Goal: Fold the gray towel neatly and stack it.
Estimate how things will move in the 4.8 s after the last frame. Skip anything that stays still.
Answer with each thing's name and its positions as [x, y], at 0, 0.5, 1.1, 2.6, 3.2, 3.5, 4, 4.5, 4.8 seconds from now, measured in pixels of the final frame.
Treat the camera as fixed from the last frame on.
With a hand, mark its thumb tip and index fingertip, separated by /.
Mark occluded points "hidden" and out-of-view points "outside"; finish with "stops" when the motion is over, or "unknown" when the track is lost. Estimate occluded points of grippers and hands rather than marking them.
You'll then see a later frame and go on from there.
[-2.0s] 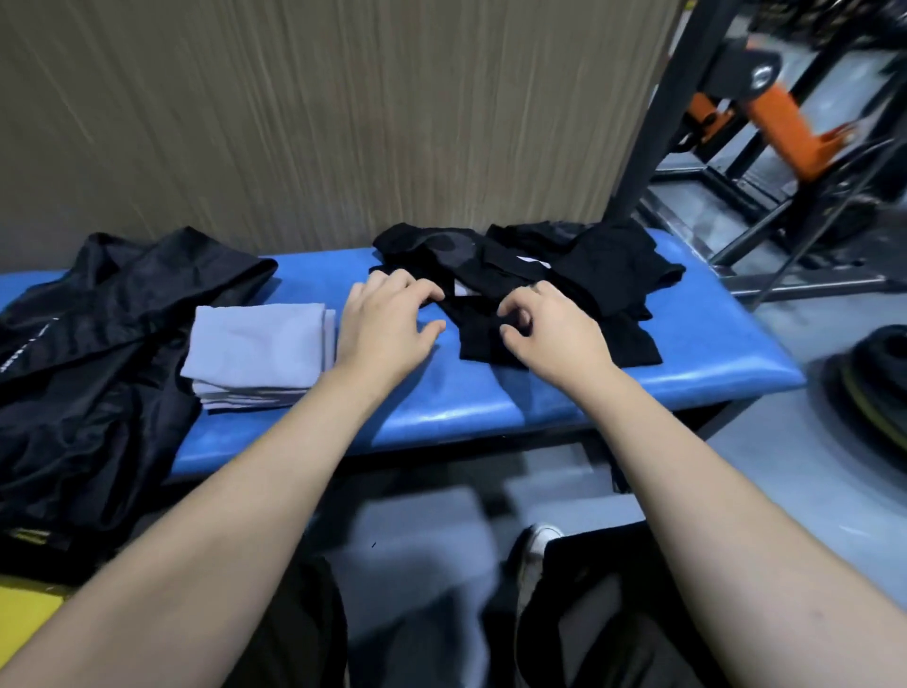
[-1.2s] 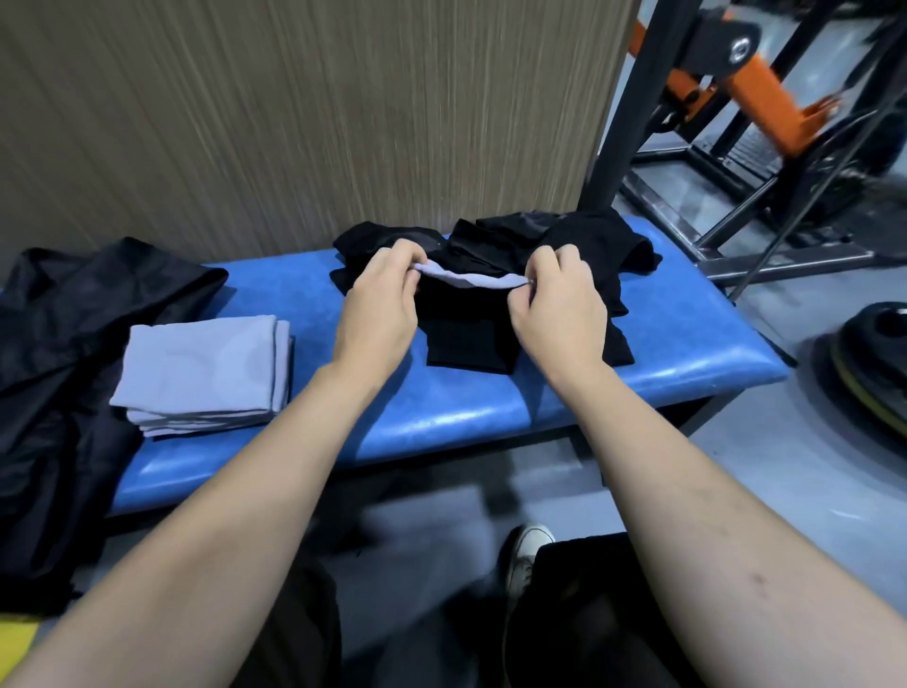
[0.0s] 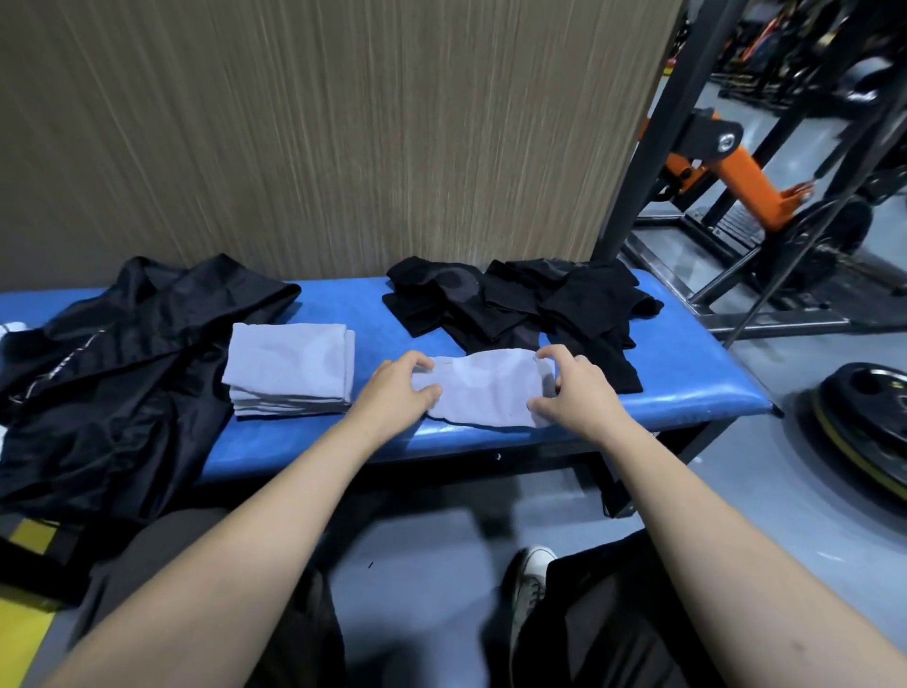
gray towel: [485, 387] [487, 391] [488, 391] [452, 363] [315, 336] [292, 350] [305, 355] [266, 356] [277, 352]
left hand: [436, 386]/[432, 366] [430, 394]/[440, 371] [419, 392]/[438, 372] [410, 358]/[404, 335] [287, 358]/[287, 315] [252, 363]/[256, 332] [279, 369]/[285, 337] [234, 367]/[238, 339] [261, 348]/[255, 320]
right hand: [532, 403]/[539, 360] [544, 398]/[547, 367] [550, 399]/[543, 369] [475, 380]/[476, 354] [339, 358]/[335, 329] [306, 367]/[303, 340] [325, 376]/[327, 345] [281, 383]/[292, 347] [300, 373]/[308, 336]

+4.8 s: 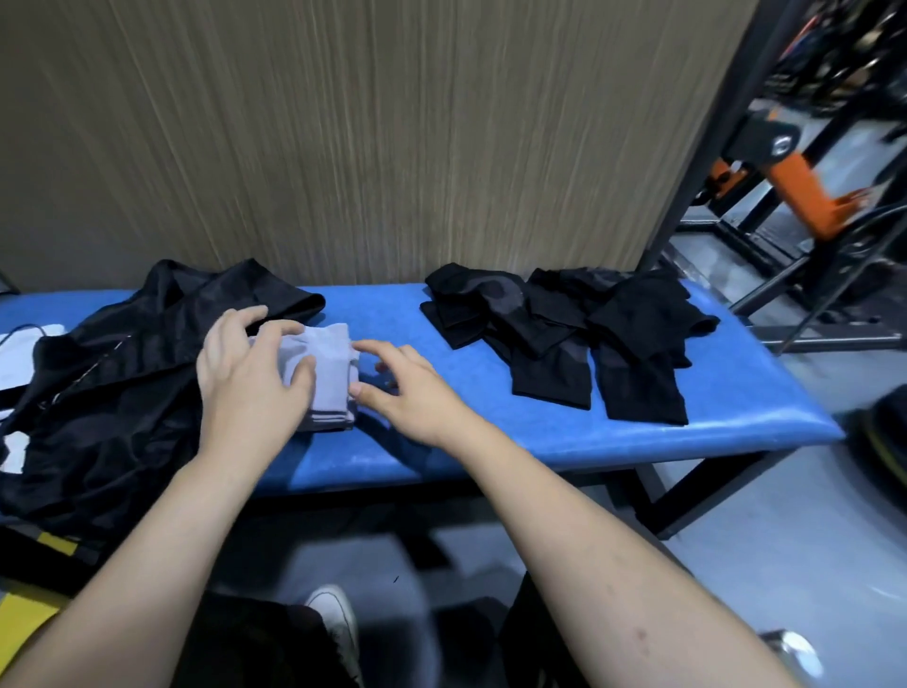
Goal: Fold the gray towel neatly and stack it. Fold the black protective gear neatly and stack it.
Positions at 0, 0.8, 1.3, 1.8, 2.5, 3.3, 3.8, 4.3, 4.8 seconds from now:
black knee sleeve with gray ring: [550, 359] [564, 360] [567, 358] [531, 389] [470, 398] [499, 411] [512, 412] [513, 414] [476, 415]
left hand: [303, 363]/[297, 333] [540, 386]/[527, 366] [562, 358]/[550, 342] [500, 380]/[532, 363] [409, 377]/[417, 361] [442, 408]/[433, 380] [433, 408]/[436, 387] [429, 404]/[432, 391] [420, 404]/[430, 387]
right hand: [344, 391]/[350, 350] [562, 396]/[566, 382] [560, 384]/[567, 388] [548, 415]/[528, 350] [551, 409]/[544, 392] [571, 416]/[571, 385] [599, 407]/[593, 373] [602, 396]/[588, 392] [505, 387]/[490, 362]

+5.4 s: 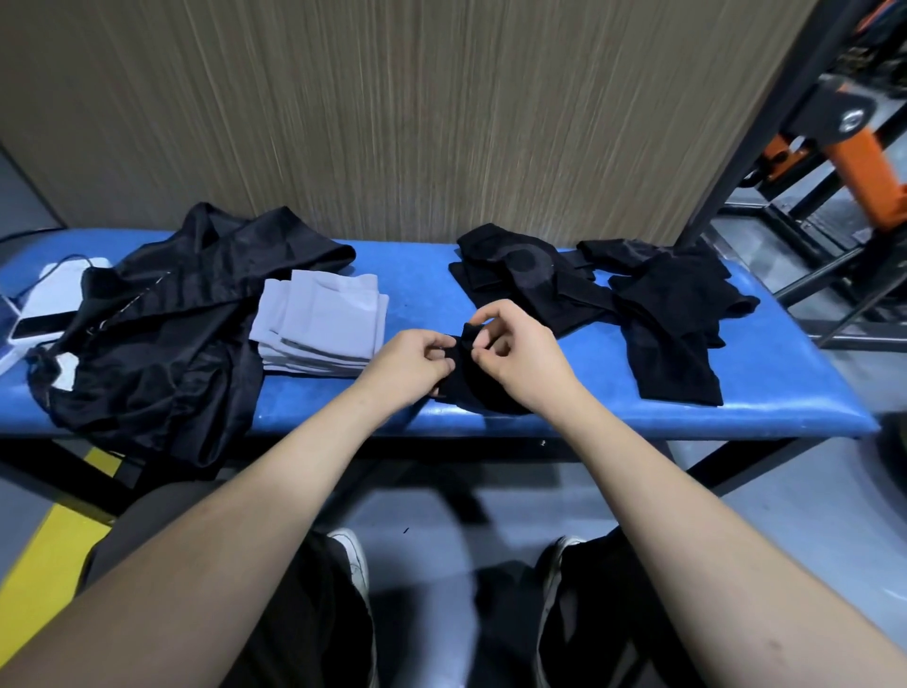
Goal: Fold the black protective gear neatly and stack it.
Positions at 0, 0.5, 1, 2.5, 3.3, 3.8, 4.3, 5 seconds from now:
black knee sleeve with gray ring: [476, 377] [476, 387] [492, 368] [528, 335] [485, 355] [470, 363] [466, 355] [471, 375]
black knee sleeve with gray ring: [526, 265] [526, 265] [526, 265] [526, 265] [526, 265] [526, 265] [529, 269] [535, 284]
left hand: [448, 361]/[454, 343] [454, 353]/[449, 338] [453, 351]/[472, 338] [473, 338]/[483, 318] [451, 363]/[455, 335] [429, 373]/[442, 322] [496, 367]/[505, 351] [510, 333]/[502, 277]
right hand: [480, 354]/[474, 331] [473, 353]/[469, 339] [516, 369]/[525, 319] [558, 326]/[556, 295] [517, 359]/[513, 335] [489, 366]/[487, 341] [550, 337]/[562, 309] [581, 291]/[578, 283]

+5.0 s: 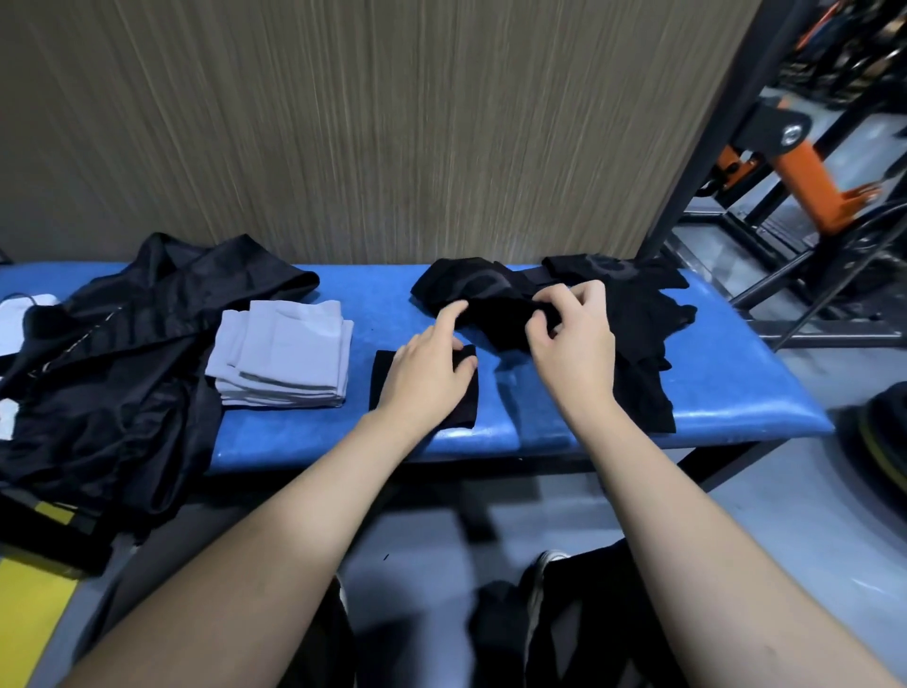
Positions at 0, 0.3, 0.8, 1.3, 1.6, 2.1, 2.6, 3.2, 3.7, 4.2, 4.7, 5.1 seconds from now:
black knee sleeve with gray ring: [496, 305] [521, 315] [568, 313] [543, 313] [523, 327] [488, 372] [501, 383] [486, 385] [484, 386] [442, 381] [429, 386] [450, 381]
left hand: [473, 354]/[463, 299] [487, 320]/[470, 275] [518, 308]/[508, 289] [487, 305]/[496, 259] [452, 299]/[460, 277] [427, 332]/[437, 345] [427, 369]/[449, 330] [409, 370]/[414, 353] [413, 386]/[419, 365] [404, 396]/[415, 366] [398, 377]/[399, 355] [409, 385]/[433, 361]
right hand: [540, 311]/[537, 303] [584, 326]/[574, 318] [638, 342]/[627, 333] [652, 342]/[640, 332] [621, 363]/[619, 348] [548, 386]/[559, 355] [585, 397]/[579, 365] [582, 384]/[560, 366] [564, 367]/[553, 351] [450, 354]/[441, 327] [427, 359]/[421, 336] [478, 385]/[476, 352]

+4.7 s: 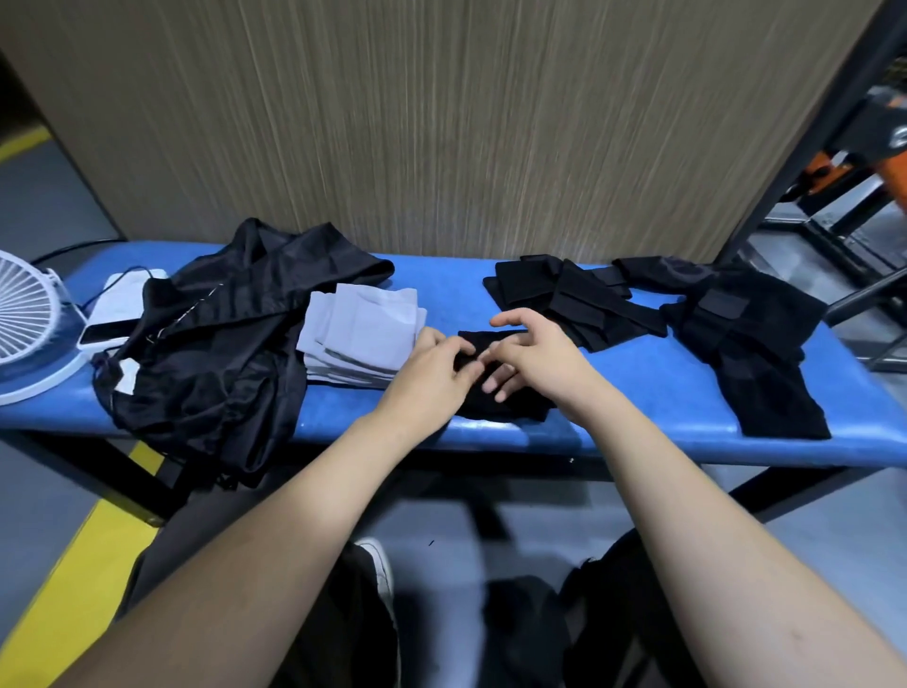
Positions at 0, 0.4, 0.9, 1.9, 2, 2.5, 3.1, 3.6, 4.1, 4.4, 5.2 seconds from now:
black knee sleeve with gray ring: [499, 377] [520, 375] [483, 344] [472, 351] stops
black knee sleeve with gray ring: [760, 379] [760, 379] [760, 379] [744, 374] [744, 378] [726, 378] [705, 394] [652, 392] [627, 398] [611, 406] [641, 398]
left hand: [471, 366]/[471, 345] [483, 375]/[507, 353] [490, 385]/[493, 359] [692, 395]/[688, 382] [709, 401]/[703, 387] [740, 408]/[721, 377] [690, 395]/[723, 376] [594, 374]/[626, 362] [575, 382]/[623, 357] [552, 384]/[604, 364] [576, 381]/[599, 361]
right hand: [502, 350]/[496, 328] [550, 381]/[548, 348] [503, 363]/[511, 325] [778, 405]/[780, 397] [795, 415]/[804, 400] [760, 420]/[765, 401] [768, 351]/[748, 339] [778, 358]/[815, 344] [710, 376]/[705, 362] [675, 391]/[702, 369] [763, 417]/[760, 386]

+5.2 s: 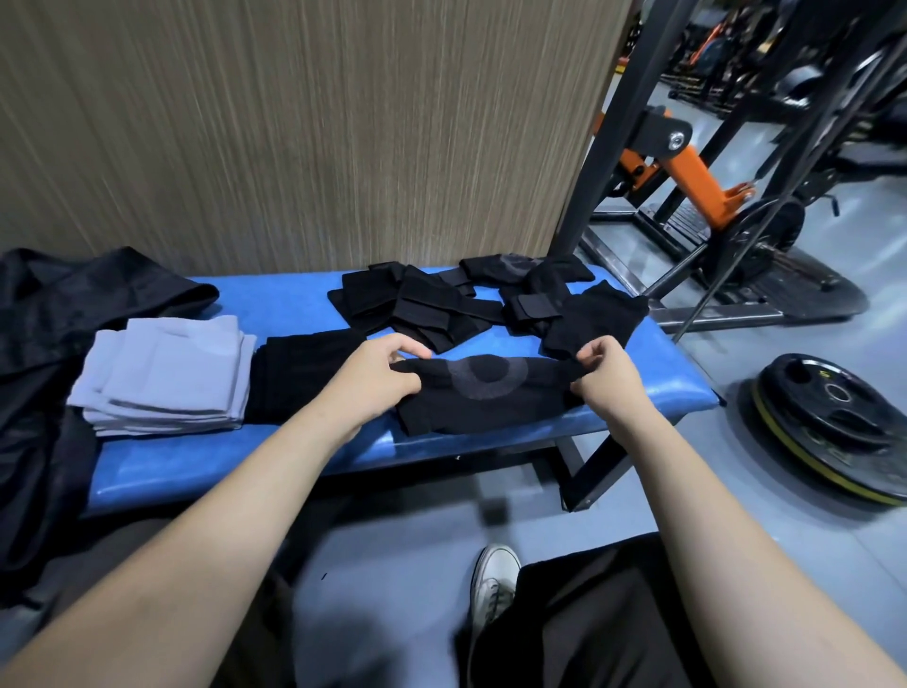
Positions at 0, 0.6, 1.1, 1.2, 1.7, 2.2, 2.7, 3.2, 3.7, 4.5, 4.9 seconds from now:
black knee sleeve with gray ring: [488, 390] [492, 393] [504, 388] [504, 385] [501, 392] [462, 391] [463, 385] [457, 364] [438, 386] [400, 362] [306, 340]
left hand: [413, 386]/[432, 363] [412, 365]/[438, 350] [446, 363]/[448, 343] [444, 370]/[448, 347] [441, 395]/[448, 356] [425, 398]/[450, 347] [438, 391]/[433, 315] [412, 374]/[445, 306] [388, 370]/[434, 311] [365, 365]/[390, 330] [267, 349]/[274, 309]
right hand: [585, 389]/[578, 363] [574, 412]/[557, 376] [586, 400]/[571, 379] [591, 393]/[575, 375] [578, 381]/[560, 346] [459, 382]/[448, 343] [484, 371]/[474, 340] [490, 363]/[481, 342] [472, 399]/[476, 407] [429, 382]/[419, 346] [340, 354]/[333, 320]

